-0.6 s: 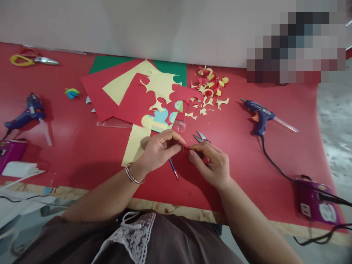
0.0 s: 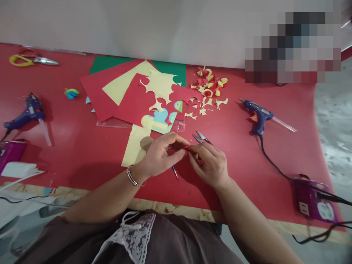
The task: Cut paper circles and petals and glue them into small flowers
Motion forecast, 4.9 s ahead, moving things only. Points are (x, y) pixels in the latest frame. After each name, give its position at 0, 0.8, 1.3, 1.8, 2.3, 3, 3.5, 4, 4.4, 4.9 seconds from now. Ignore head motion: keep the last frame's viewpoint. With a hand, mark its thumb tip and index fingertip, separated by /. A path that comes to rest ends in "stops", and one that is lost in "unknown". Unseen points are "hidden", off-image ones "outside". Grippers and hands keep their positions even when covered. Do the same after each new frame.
blue hot glue gun: (259, 114) (259, 114) (260, 114) (253, 116) (220, 123) (213, 127) stops
left hand: (185, 149)/(188, 148) (183, 145)/(181, 139) (181, 145)/(176, 140) (183, 144)/(179, 141) (179, 144)/(177, 141) stops
right hand: (190, 152)/(187, 152) (194, 145)/(193, 148) (245, 117)/(266, 120) (245, 121)/(264, 121) (218, 135)/(228, 126) (214, 138)/(221, 131) (215, 138)/(222, 132) (216, 137)/(223, 133) (217, 138)/(224, 135) (217, 137)/(224, 136)

